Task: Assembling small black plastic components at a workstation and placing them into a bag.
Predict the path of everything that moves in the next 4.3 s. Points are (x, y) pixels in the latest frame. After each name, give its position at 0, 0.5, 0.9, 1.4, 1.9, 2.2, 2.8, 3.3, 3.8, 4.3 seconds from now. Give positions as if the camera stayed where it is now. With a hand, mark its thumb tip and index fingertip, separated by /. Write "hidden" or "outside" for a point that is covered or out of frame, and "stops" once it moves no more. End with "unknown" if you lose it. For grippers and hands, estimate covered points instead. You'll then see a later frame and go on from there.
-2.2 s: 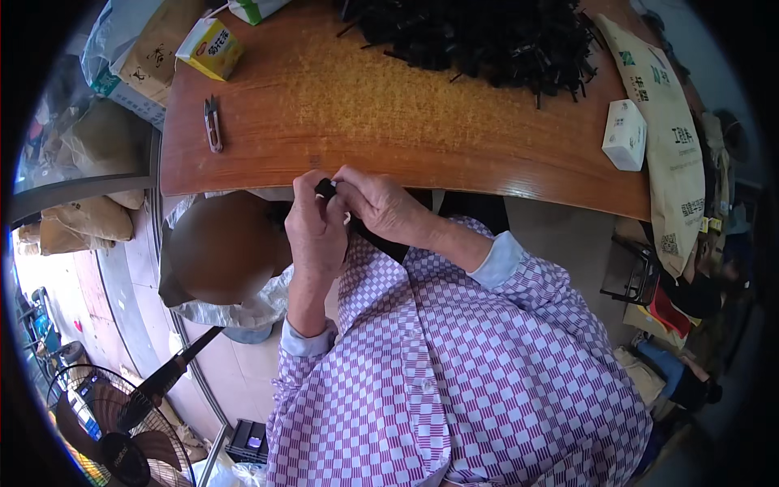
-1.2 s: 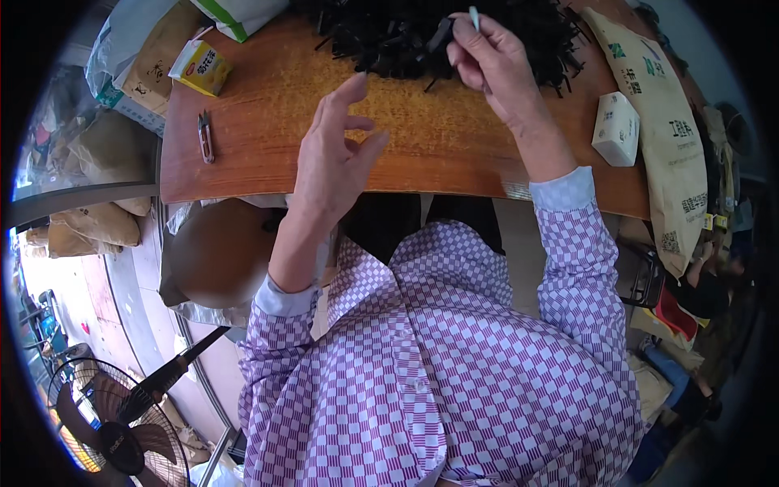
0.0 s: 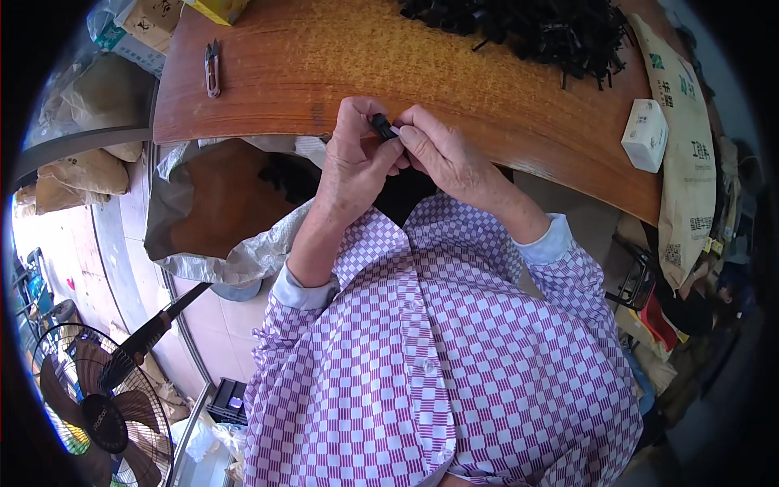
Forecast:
thin metal pry tool: (397, 131) (389, 115) (458, 108) (463, 121) (411, 129) (388, 126) (464, 75) (518, 46) (474, 105) (425, 112)
small black plastic component: (382, 127) (378, 119) (396, 108) (442, 140) (404, 124) (385, 123) (232, 192) hidden hidden hidden
small black plastic component: hidden hidden hidden hidden hidden hidden (495, 29) (490, 62) (450, 112) (418, 107)
left hand: (400, 141)/(382, 116) (382, 131)/(375, 102) (385, 111)/(391, 82) (436, 159)/(446, 121) (400, 140)/(405, 105) (377, 140)/(383, 103) (238, 197)/(230, 172) (408, 133)/(392, 69) (461, 136)/(454, 93) (420, 123)/(425, 87)
right hand: (404, 132)/(396, 137) (391, 122)/(386, 118) (435, 114)/(423, 104) (441, 145)/(433, 132) (427, 126)/(393, 120) (395, 126)/(373, 113) (484, 36)/(500, 21) (495, 49)/(492, 53) (474, 114)/(453, 119) (433, 113)/(415, 99)

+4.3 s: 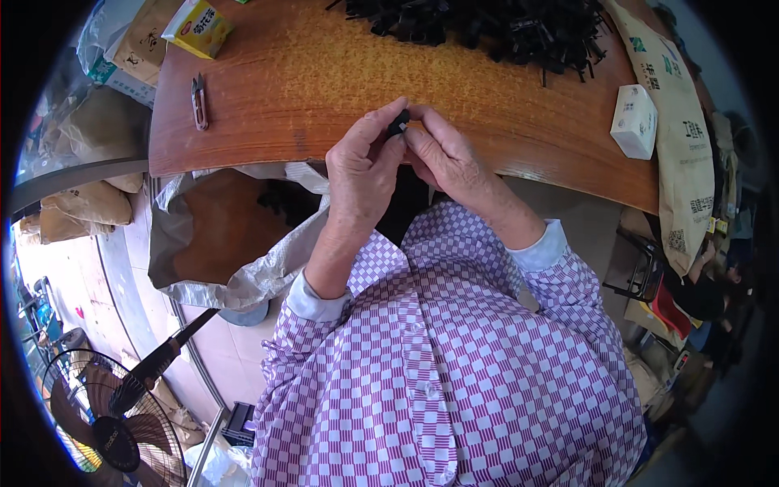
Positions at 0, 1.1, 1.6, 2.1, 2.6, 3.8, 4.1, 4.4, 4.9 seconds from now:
thin metal pry tool: (404, 128) (449, 121) (407, 144) (349, 141) hidden (471, 69) (440, 48) (429, 74) (418, 108)
small black plastic component: (397, 124) (423, 149) (396, 137) (336, 145) hidden hidden hidden hidden hidden
small black plastic component: hidden hidden hidden hidden hidden (427, 81) (436, 73) (411, 92) (400, 113)
left hand: (400, 139)/(401, 103) (416, 152)/(421, 118) (407, 154)/(402, 129) (345, 159)/(335, 140) (241, 221)/(238, 209) (432, 211)/(445, 176) (415, 180)/(402, 131) (423, 126)/(391, 70) (407, 132)/(400, 99)
right hand: (410, 129)/(393, 116) (433, 137)/(426, 141) (415, 147)/(408, 157) (356, 144)/(352, 144) (445, 21)/(458, 7) (439, 90)/(447, 81) (426, 66)/(432, 63) (410, 84)/(408, 89) (426, 110)/(400, 113)

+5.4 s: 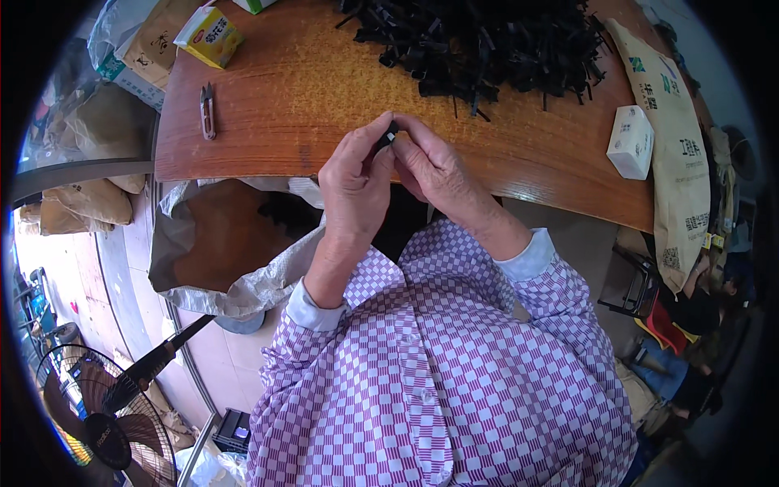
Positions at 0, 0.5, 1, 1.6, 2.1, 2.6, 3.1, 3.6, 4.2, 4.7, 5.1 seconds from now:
thin metal pry tool: (392, 138) (382, 177) (402, 210) (401, 222) (366, 207) (481, 105) (489, 153) (443, 163) (429, 158) (469, 150) (464, 165)
small black plastic component: (386, 136) (331, 185) (372, 231) (380, 224) (356, 210) hidden hidden hidden hidden hidden hidden
small black plastic component: hidden hidden hidden hidden hidden (471, 100) (465, 133) (428, 156) (422, 158) (407, 144) (439, 185)
left hand: (390, 152)/(390, 120) (338, 195)/(325, 168) (363, 235)/(369, 191) (390, 236)/(386, 208) (364, 219)/(358, 199) (254, 228)/(248, 209) (467, 127)/(463, 109) (443, 170)/(436, 143) (425, 167)/(426, 147) (411, 144)/(414, 118) (437, 179)/(454, 153)
right hand: (401, 139)/(384, 121) (369, 178)/(356, 165) (398, 220)/(384, 216) (401, 232)/(394, 235) (371, 214)/(369, 216) (472, 115)/(488, 117) (483, 161)/(484, 158) (452, 169)/(443, 163) (432, 167)/(427, 170) (458, 154)/(448, 150) (453, 172)/(433, 168)

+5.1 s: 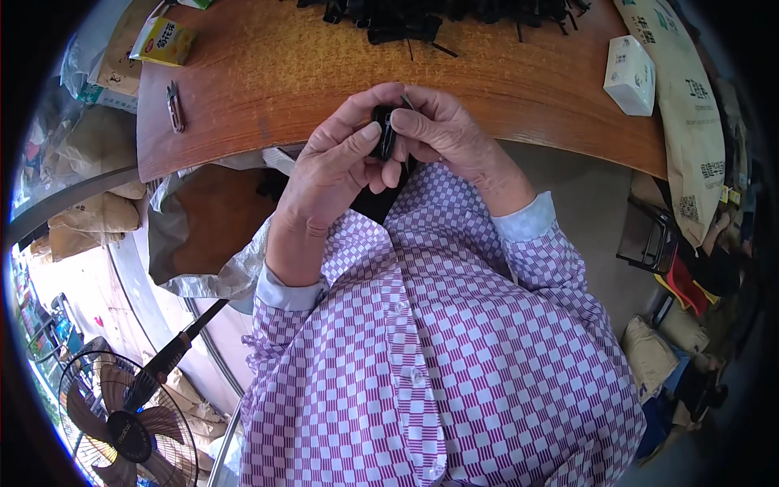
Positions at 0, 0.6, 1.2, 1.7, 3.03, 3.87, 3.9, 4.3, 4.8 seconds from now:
thin metal pry tool: (409, 103) (399, 102) (383, 96) (442, 60) (381, 109) (380, 108) (380, 109) (377, 120) (338, 135)
small black plastic component: (383, 130) (391, 102) (378, 94) (376, 144) hidden hidden hidden hidden hidden
small black plastic component: hidden hidden hidden (415, 40) (377, 114) (357, 139) (361, 142) (360, 143) (326, 142)
left hand: (374, 123)/(397, 93) (386, 118)/(390, 83) (378, 106)/(383, 70) (365, 96)/(381, 107) (378, 124)/(377, 88) (343, 148)/(350, 110) (347, 149)/(352, 111) (372, 155)/(365, 118) (341, 149)/(329, 128)
right hand: (396, 113)/(377, 114) (411, 101)/(385, 96) (394, 95)/(379, 84) (438, 70)/(444, 61) (386, 109)/(369, 97) (371, 126)/(362, 124) (372, 128)/(363, 128) (364, 138)/(365, 144) (341, 141)/(334, 143)

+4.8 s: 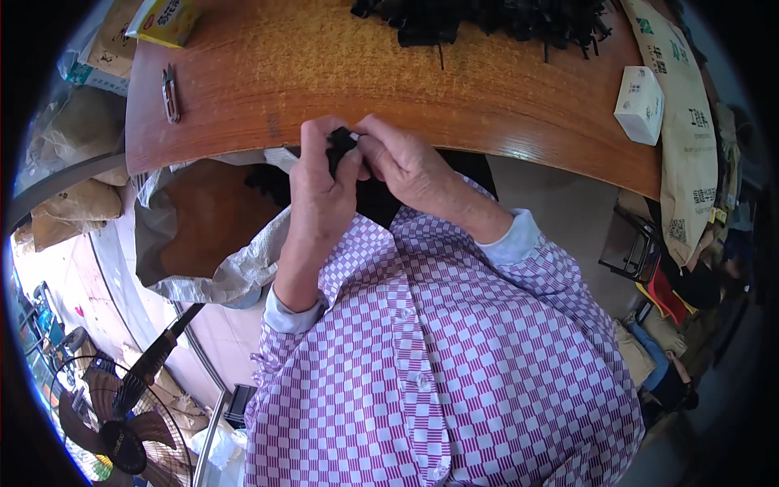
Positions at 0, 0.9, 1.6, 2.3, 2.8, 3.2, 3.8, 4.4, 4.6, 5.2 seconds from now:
thin metal pry tool: (355, 138) (430, 94) (394, 123) (383, 118) (414, 112) (434, 134) (404, 125) (360, 119) (395, 98) (496, 52)
small black plastic component: hidden (378, 76) (371, 120) (373, 119) (359, 118) (411, 157) (384, 129) (357, 117) (284, 149) hidden
left hand: (356, 152)/(346, 130) (388, 120)/(345, 54) (393, 135)/(378, 106) (387, 131)/(379, 106) (382, 128)/(372, 99) (398, 154)/(414, 112) (384, 145)/(387, 105) (353, 135)/(357, 96) (285, 159)/(279, 126) (374, 129)/(333, 74)
right hand: (359, 145)/(350, 146) (413, 109)/(402, 100) (399, 130)/(399, 132) (389, 127)/(384, 124) (411, 126)/(399, 119) (424, 148)/(398, 129) (416, 126)/(386, 120) (370, 118)/(349, 112) (375, 118)/(374, 97) (473, 54)/(476, 71)

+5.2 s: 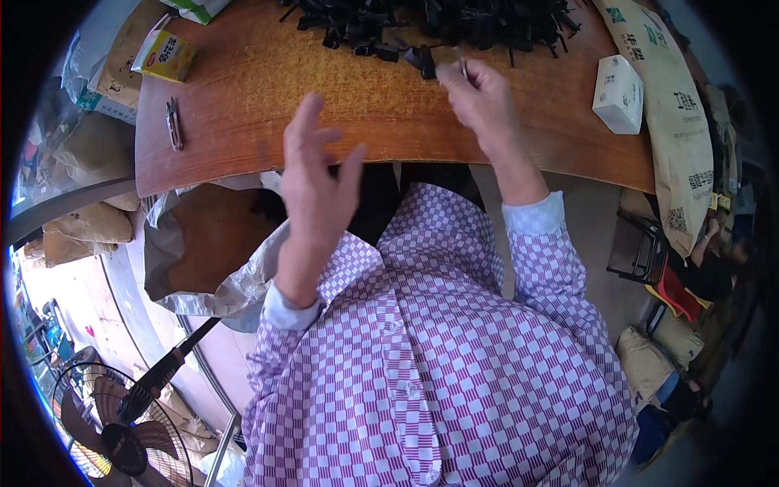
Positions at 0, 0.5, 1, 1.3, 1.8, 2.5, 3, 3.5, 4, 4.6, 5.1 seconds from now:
thin metal pry tool: (461, 65) (405, 119) (367, 133) (364, 126) (388, 111) (399, 114) (364, 124) (347, 128) hidden hidden (367, 149)
small black plastic component: (421, 61) (364, 127) (356, 133) (355, 128) (346, 119) (378, 139) (357, 122) (343, 131) (222, 211) hidden hidden
small black plastic component: hidden (428, 63) (428, 63) (428, 63) (428, 63) (428, 63) (428, 63) (428, 63) (445, 56) (379, 184) (351, 148)
left hand: (353, 148)/(308, 101) (374, 148)/(353, 100) (371, 147)/(358, 116) (364, 140)/(355, 111) (345, 123)/(342, 93) (380, 150)/(389, 115) (356, 137)/(355, 100) (345, 147)/(347, 110) (219, 208)/(206, 185) (349, 151)/(391, 145) (363, 164)/(357, 128)
right hand: (440, 69)/(446, 86) (397, 129)/(389, 146) (373, 136)/(373, 143) (367, 133)/(368, 138) (392, 118)/(384, 117) (383, 131)/(367, 133) (372, 122)/(351, 123) (356, 129)/(344, 132) (436, 66)/(454, 61) (397, 177)/(380, 154) (373, 150)/(357, 142)

